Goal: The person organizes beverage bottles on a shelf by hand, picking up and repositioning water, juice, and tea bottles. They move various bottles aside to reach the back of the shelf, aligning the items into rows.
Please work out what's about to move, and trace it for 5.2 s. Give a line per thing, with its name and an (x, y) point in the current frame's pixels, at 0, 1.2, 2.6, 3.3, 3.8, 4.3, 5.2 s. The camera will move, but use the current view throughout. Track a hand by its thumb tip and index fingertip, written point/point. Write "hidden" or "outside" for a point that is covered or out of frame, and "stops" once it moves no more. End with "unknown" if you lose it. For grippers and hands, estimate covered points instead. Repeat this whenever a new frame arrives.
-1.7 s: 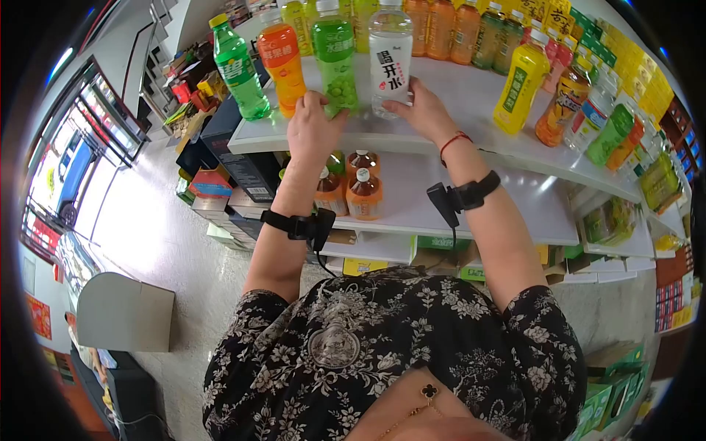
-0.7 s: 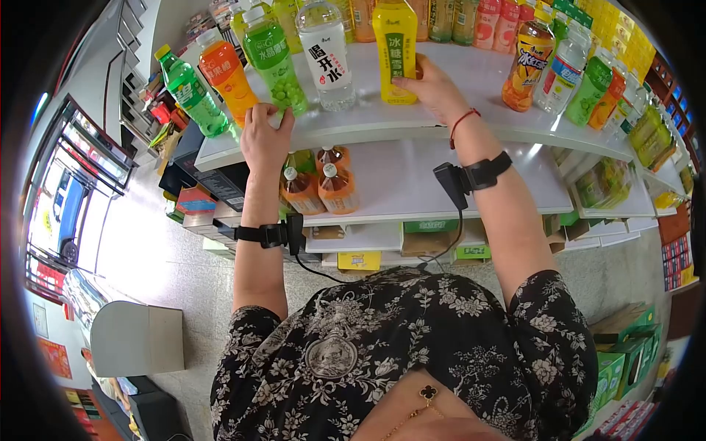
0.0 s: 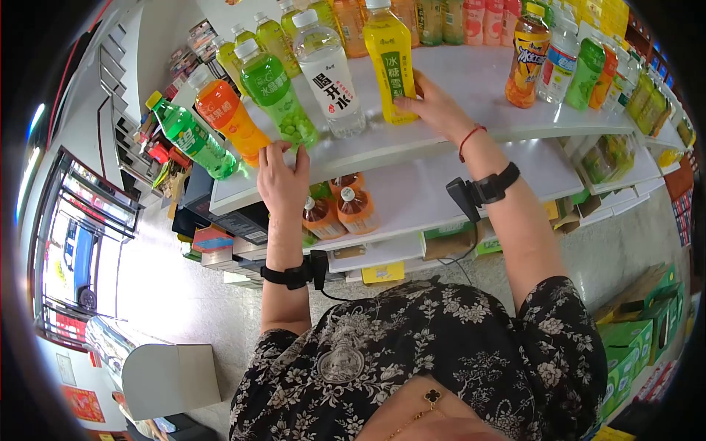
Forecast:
iced tea bottle with yellow cap: (527, 58) (520, 59) (449, 54) stops
electrolyte bottle with blue label: (558, 58) (558, 58) (558, 58) (551, 60) (543, 60) (499, 53) (488, 54)
left hand: (301, 149)/(286, 145) (402, 122)/(371, 104) (412, 114)/(376, 109) (552, 100)/(527, 71) (557, 99)/(527, 79) (517, 101)/(487, 80) (486, 116)/(480, 114)
right hand: (396, 100)/(398, 72) (508, 91)/(519, 80) (447, 96)/(457, 82) (562, 96)/(563, 77) (565, 103)/(562, 86) (508, 93)/(501, 72) (496, 89)/(493, 68)

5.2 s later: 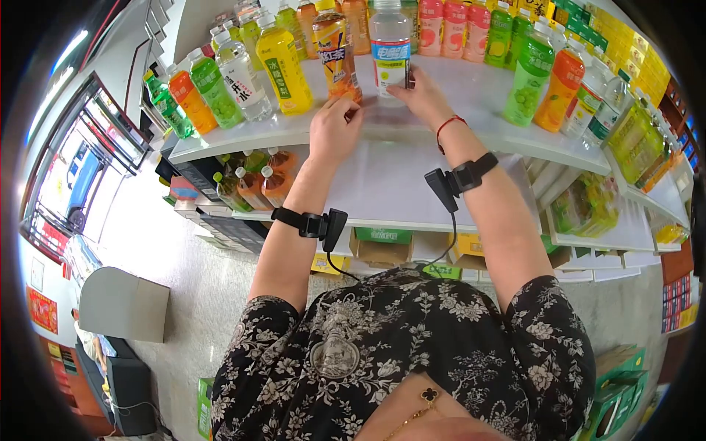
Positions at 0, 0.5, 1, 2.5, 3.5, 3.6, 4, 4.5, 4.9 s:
green grape drink bottle: (528, 76) (528, 76) (528, 76) (458, 57) stops
orange juice bottle: (560, 87) (560, 87) (560, 87) (560, 87) (555, 82) (545, 79) (519, 71) stops
right hand: (389, 87)/(401, 67) (391, 88)/(404, 63) (395, 91)/(412, 73) (449, 97)/(469, 83) (539, 110)/(561, 108) (530, 109)/(552, 105) (507, 104)/(529, 96) (503, 106)/(525, 96) (570, 114)/(594, 119)

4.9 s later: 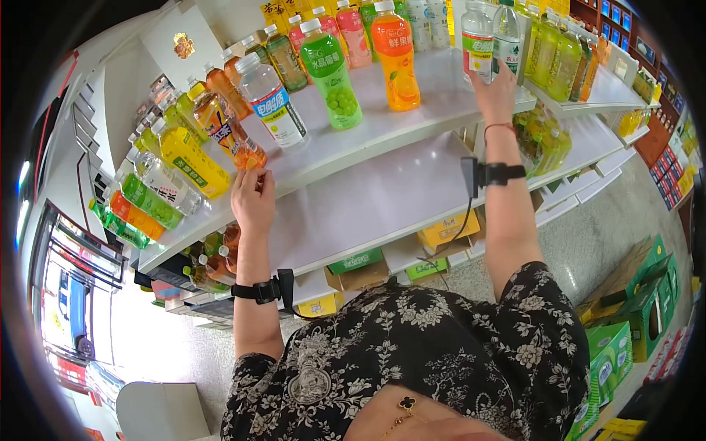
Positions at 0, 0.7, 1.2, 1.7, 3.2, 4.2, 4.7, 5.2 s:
clear bottle with green and red label: (478, 46) (455, 47) (452, 49) (451, 49) (451, 49) (451, 49) (451, 49) hidden
water bottle with green cap: (506, 42) (506, 42) (506, 42) (504, 43) (500, 43) (549, 49) (549, 49) hidden
left hand: (267, 174)/(264, 176) (267, 174)/(264, 174) (266, 175)/(264, 175) (265, 175)/(262, 176) (251, 191)/(248, 189) (202, 262)/(197, 255) (215, 258)/(208, 250) (229, 264)/(213, 256)
right hand: (467, 71)/(494, 62) (449, 82)/(471, 76) (448, 81)/(467, 73) (495, 64)/(516, 59) (488, 72)/(507, 67) (484, 154)/(486, 142) (456, 194)/(455, 185) (351, 230)/(348, 220)

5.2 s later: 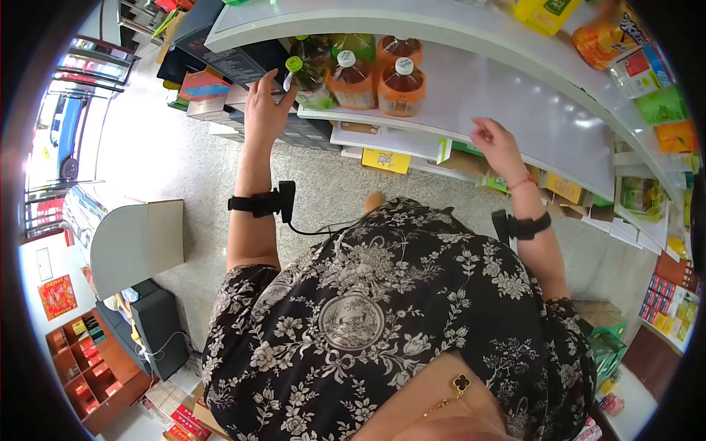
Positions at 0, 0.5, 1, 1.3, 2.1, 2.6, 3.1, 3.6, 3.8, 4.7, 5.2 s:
large tea bottle with orange label: (402, 88) (400, 87) (509, 127) (577, 157) (598, 163) (589, 156) (578, 140) (578, 136) (583, 138) (555, 136) (623, 144)
green tea bottle with green cap: (311, 85) (312, 83) (321, 84) (284, 108) (478, 105) (548, 128) (549, 128) (544, 121) (544, 119) (403, 81) (427, 72)
left hand: (294, 90)/(274, 72) (311, 76)/(296, 62) (293, 71)/(283, 66) (252, 85)/(242, 81) (429, 78)/(422, 67) (538, 109)/(531, 94) (552, 114)/(542, 94) (548, 105)/(538, 89) (546, 104)/(536, 89) (388, 64)/(374, 56) (427, 68)/(409, 59)
right hand: (474, 134)/(475, 120) (400, 77)/(415, 63) (524, 127)/(531, 126) (587, 152)/(591, 153) (611, 155)/(618, 152) (595, 140)/(605, 133) (570, 120)/(580, 116) (567, 117)/(575, 112) (568, 117)/(576, 114) (568, 127)/(575, 122) (484, 91)/(480, 80)

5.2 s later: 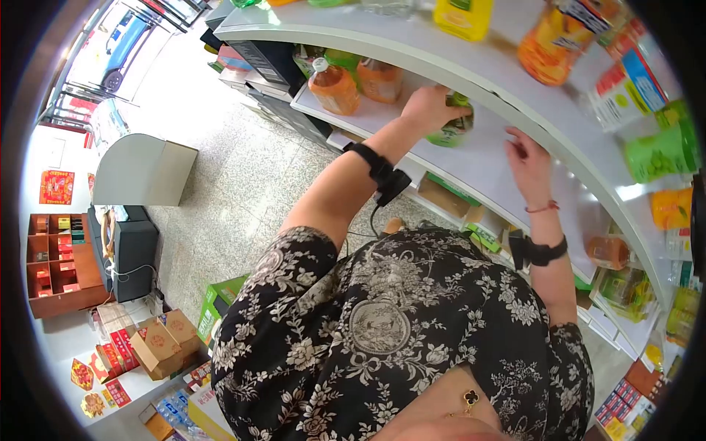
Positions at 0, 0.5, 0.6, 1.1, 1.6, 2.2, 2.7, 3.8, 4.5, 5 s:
large tea bottle with orange label: (333, 88) (367, 91) (370, 89) (361, 112) (453, 166) (515, 138) (507, 138) (587, 205) stops
large tea bottle with orange label: (379, 80) (409, 86) (409, 87) (440, 147) (542, 204) (552, 174) (545, 170) (620, 265) stops
green tea bottle with green cap: (451, 119) (513, 125) (513, 125) (513, 125) (513, 125) (513, 125) (513, 125) (513, 125) (508, 147) (509, 145)
green tea bottle with green cap: (308, 57) (308, 57) (308, 57) (308, 57) (308, 57) (308, 57) (308, 57) (308, 57) (376, 65) (356, 73)
left hand: (462, 106)/(447, 91) (362, 74)/(348, 56) (364, 77)/(350, 59) (341, 98)/(327, 89) (414, 133)/(404, 124) (506, 111)/(497, 97) (509, 116)/(503, 101) (362, 73)/(358, 69) (388, 47)/(371, 28) (349, 61)/(336, 54)
right hand: (511, 147)/(511, 134) (402, 65)/(404, 59) (405, 64)/(409, 61) (434, 140)/(438, 127) (547, 198)/(553, 189) (563, 163)/(566, 154) (558, 161)/(561, 155) (536, 186)/(544, 170) (524, 139)/(537, 128) (520, 135)/(529, 132)

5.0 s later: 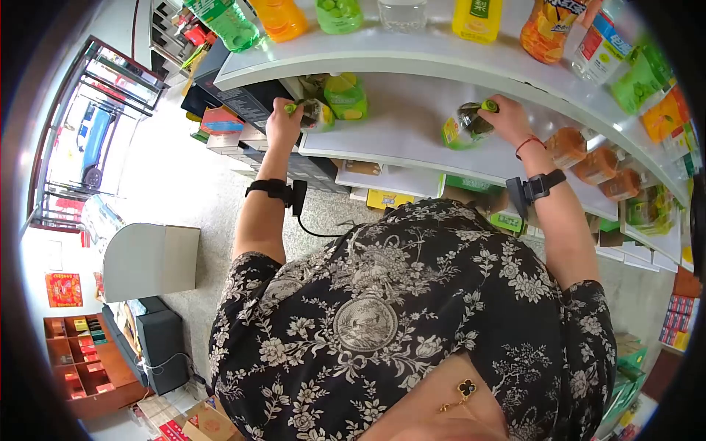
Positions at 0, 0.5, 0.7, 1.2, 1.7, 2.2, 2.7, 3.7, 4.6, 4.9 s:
green tea bottle with green cap: (468, 125) (469, 127) (471, 127) (542, 148) stops
green tea bottle with green cap: (312, 115) (321, 136) (324, 136) (342, 121) (423, 113) (393, 119) (347, 123) (356, 108) (379, 108) (382, 103)
large bottle with bright green label: (345, 96) (345, 96) (345, 96) (345, 96) hidden hidden hidden (583, 149) stops
green tea bottle with green and white label: hidden (302, 81) (302, 81) (302, 81) (302, 81) (302, 81) (302, 81) hidden (460, 110) (471, 122)
left hand: (303, 106)/(289, 104) (300, 117)/(286, 115) (301, 115)/(287, 113) (325, 101)/(310, 96) (380, 98)/(359, 89) (360, 99)/(343, 87) (332, 99)/(318, 94) (359, 98)/(345, 88) (389, 93)/(378, 79) (387, 82)/(380, 67)
right hand: (481, 111)/(489, 105) (475, 110)/(482, 102) (474, 110)/(481, 102) (453, 98)/(461, 83) unknown

